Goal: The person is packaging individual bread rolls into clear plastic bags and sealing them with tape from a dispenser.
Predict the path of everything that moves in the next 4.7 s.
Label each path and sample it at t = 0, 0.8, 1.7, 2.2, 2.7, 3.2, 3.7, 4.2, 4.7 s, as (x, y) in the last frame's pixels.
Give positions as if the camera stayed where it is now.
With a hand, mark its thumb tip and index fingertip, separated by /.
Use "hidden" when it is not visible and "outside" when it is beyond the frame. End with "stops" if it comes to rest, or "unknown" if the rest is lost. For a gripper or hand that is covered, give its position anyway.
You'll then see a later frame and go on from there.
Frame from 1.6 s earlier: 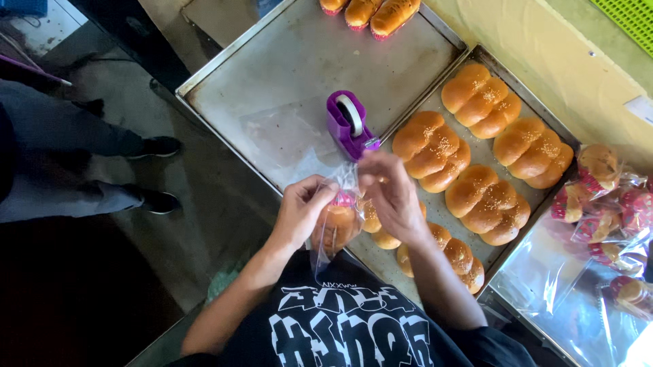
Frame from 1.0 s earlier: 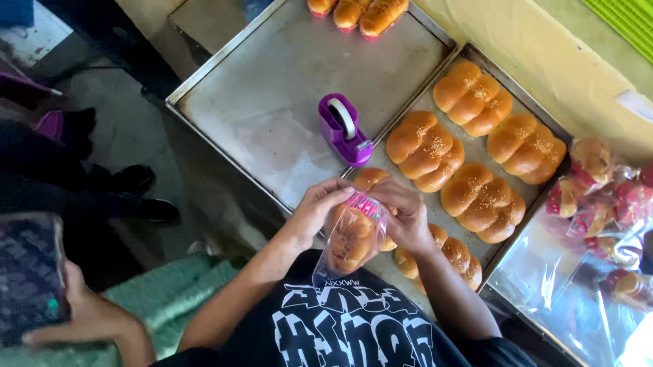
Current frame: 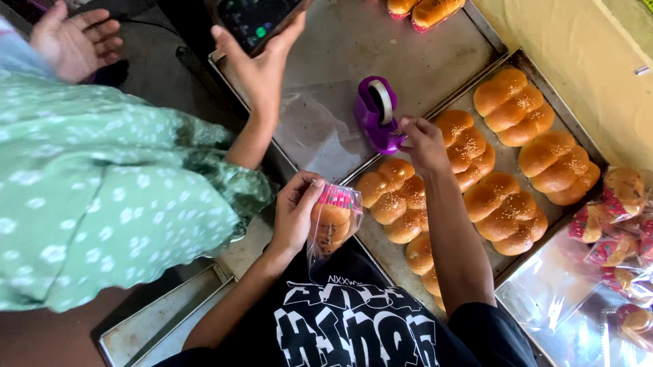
bagged bread roll in pink liner: (333, 221) (314, 254) (322, 286) (356, 199) hidden hidden hidden hidden hidden
clear plastic bag: (314, 124) (314, 124) (314, 124) (314, 124) (314, 124) (314, 124) (308, 117) (359, 188) (353, 191)
left hand: (320, 182)/(323, 187) (313, 211)/(313, 222) (337, 257)/(342, 263) (327, 160)/(337, 163) (343, 192)/(355, 183) (320, 200)/(326, 191) (326, 140)/(317, 123) (334, 179)/(336, 184) (334, 204)/(333, 197)
right hand: (398, 119)/(398, 126) (399, 186)/(404, 190) (332, 269)/(349, 281) (364, 256)/(399, 189) (609, 305)/(591, 295) (515, 302)/(525, 311) (536, 294)/(538, 297) (413, 217)/(455, 173) (386, 184)/(395, 174)

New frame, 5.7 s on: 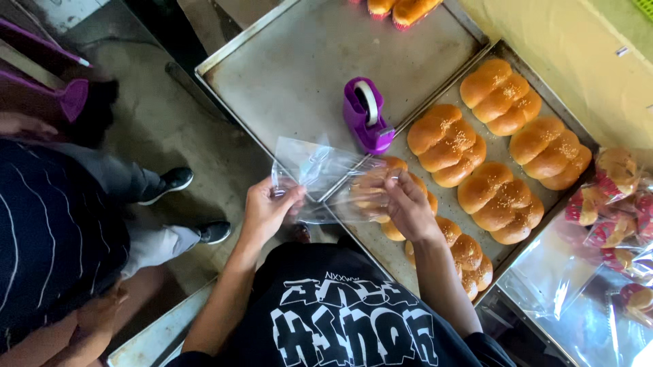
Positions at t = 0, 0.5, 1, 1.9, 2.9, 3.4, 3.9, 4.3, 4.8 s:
oblong bread roll in pink liner: (415, 9) (415, 9) (415, 9) (415, 9) (415, 9) outside (403, 40) (379, 164) (326, 189)
oblong bread roll in pink liner: (382, 6) (382, 6) (382, 6) (382, 6) outside (302, 88) stops
oblong bread roll in pink liner: outside outside outside outside outside (273, 71) stops
clear plastic bag: (332, 183) (350, 186) (344, 184) (340, 147) (237, 213) (248, 204) (246, 175) (252, 162) (286, 168)
left hand: (307, 190)/(300, 186) (316, 200)/(312, 186) (301, 192)/(298, 162) (276, 167)/(281, 167) (203, 206)/(210, 198) (211, 190)/(217, 183) (203, 162)/(216, 154) (208, 158)/(221, 149) (231, 148)/(256, 140)
right hand: (389, 178)/(383, 179) (376, 216)/(356, 180) (374, 222)/(361, 158) (364, 214)/(390, 132) (325, 32)/(347, 1) (381, 41)/(395, 11) (396, 54)/(415, 38) (399, 198)/(395, 159) (340, 228)/(340, 183)

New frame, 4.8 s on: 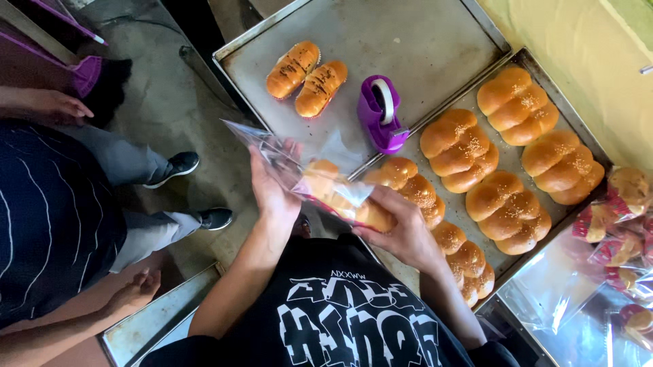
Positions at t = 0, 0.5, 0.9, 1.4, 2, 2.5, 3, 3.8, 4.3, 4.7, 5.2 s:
oblong bread roll in pink liner: (347, 197) (324, 185) (313, 180) (309, 164) (286, 155) (354, 191) (351, 198) (352, 211) (346, 213) (350, 220) (353, 222)
clear plastic bag: (301, 168) (307, 160) (297, 159) (306, 153) (295, 144) (357, 181) (349, 205) (350, 210) (346, 212) (350, 219) (353, 221)
left hand: (249, 145)/(274, 139) (240, 154)/(282, 141) (254, 151)/(292, 138) (263, 146)/(300, 133) (237, 153)/(269, 123) (309, 183)/(297, 154) (352, 180)/(351, 153) (353, 196)/(349, 194) (337, 192)/(339, 167) (347, 185)/(343, 170) (357, 194)/(355, 198)
right hand: (353, 234)/(358, 190) (338, 229)/(357, 189) (336, 221)/(350, 186) (328, 208)/(361, 178) (317, 220)/(340, 177) (411, 163)/(375, 150) (377, 174)/(364, 162) (380, 178)/(375, 159) (367, 190)/(359, 194) (368, 192)/(354, 195) (367, 185)/(378, 163)

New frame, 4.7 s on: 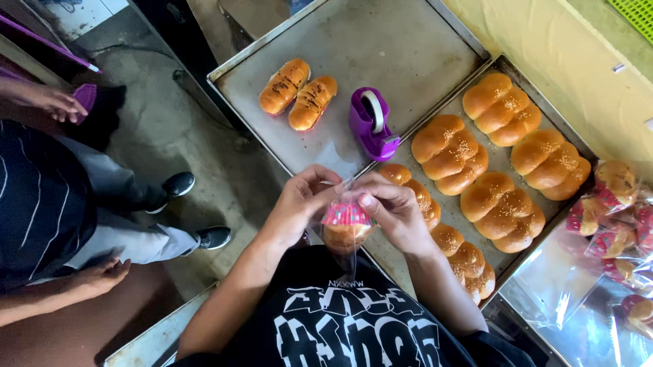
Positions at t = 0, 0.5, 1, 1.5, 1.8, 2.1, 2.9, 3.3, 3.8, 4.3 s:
oblong bread roll in pink liner: (346, 224) (349, 226) (342, 231) (332, 237) (315, 227) (310, 226) (298, 256) (300, 280) (303, 296) (363, 212)
clear plastic bag: (346, 224) (349, 226) (341, 233) (332, 239) (315, 231) (310, 229) (300, 253) (303, 279) (306, 296) (366, 213)
left hand: (341, 192)/(337, 177) (351, 200)/(350, 204) (338, 188)/(339, 195) (314, 196)/(327, 206) (290, 187)/(301, 194) (284, 182)/(299, 187) (288, 209)/(300, 233) (295, 236)/(308, 259) (308, 255)/(316, 278) (341, 185)/(354, 186)
right hand: (361, 197)/(348, 200) (360, 191)/(369, 169) (358, 204)/(350, 198) (365, 202)/(347, 193) (384, 128)/(386, 134) (384, 129)/(383, 135) (388, 172)/(389, 180) (340, 267)/(337, 273) (318, 283)/(333, 277) (364, 247)/(375, 210)

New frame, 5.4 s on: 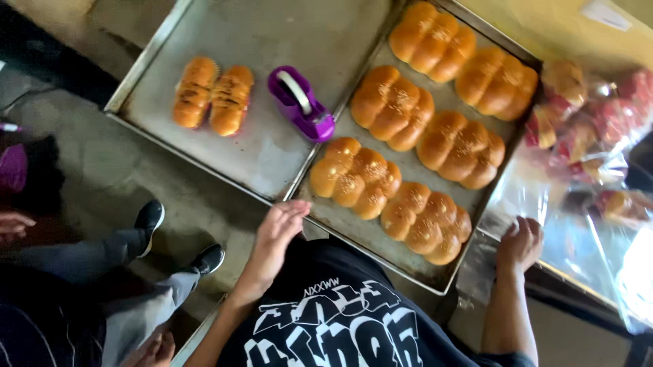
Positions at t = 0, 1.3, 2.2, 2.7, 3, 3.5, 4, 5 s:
clear plastic bag: hidden hidden hidden (400, 215) (327, 211) (289, 184) (281, 180) (284, 205)
left hand: (296, 220)/(302, 203) (322, 241)/(327, 220) (330, 242)/(333, 219) (343, 248)/(314, 173) (309, 252)/(303, 195) (287, 216)/(272, 189) (272, 205)/(267, 198) (256, 224)/(255, 205)
right hand: (515, 226)/(517, 217) (517, 231)/(534, 232) (532, 240)/(540, 235) (422, 226)/(416, 221) (358, 224)/(347, 210) (332, 171)/(327, 167) (313, 183)/(314, 168) (339, 242)/(302, 174)

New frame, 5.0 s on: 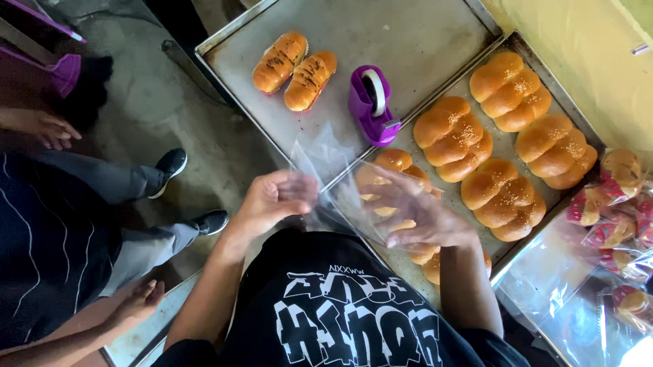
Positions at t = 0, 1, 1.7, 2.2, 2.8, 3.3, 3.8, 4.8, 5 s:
oblong bread roll in pink liner: (310, 81) (310, 81) (322, 117) (355, 161) (303, 180) (284, 169) (253, 162) (333, 199) (336, 202)
clear plastic bag: (342, 194) (286, 200) (234, 176) (236, 165) (266, 145) (294, 170) (266, 157) (334, 209) (337, 208)
left hand: (309, 202)/(311, 184) (235, 173)/(262, 160) (189, 173)/(204, 166) (197, 162)/(212, 152) (202, 148)/(242, 137) (247, 161)/(283, 147) (200, 164)/(237, 133) (339, 178)/(335, 158) (338, 174)/(335, 167)
right hand: (384, 246)/(370, 170) (301, 236)/(289, 200) (302, 153)/(313, 129) (375, 190)/(368, 149) (313, 219)/(316, 178) (295, 206)/(300, 170) (323, 220)/(329, 180) (358, 172)/(343, 170) (365, 168)/(359, 163)

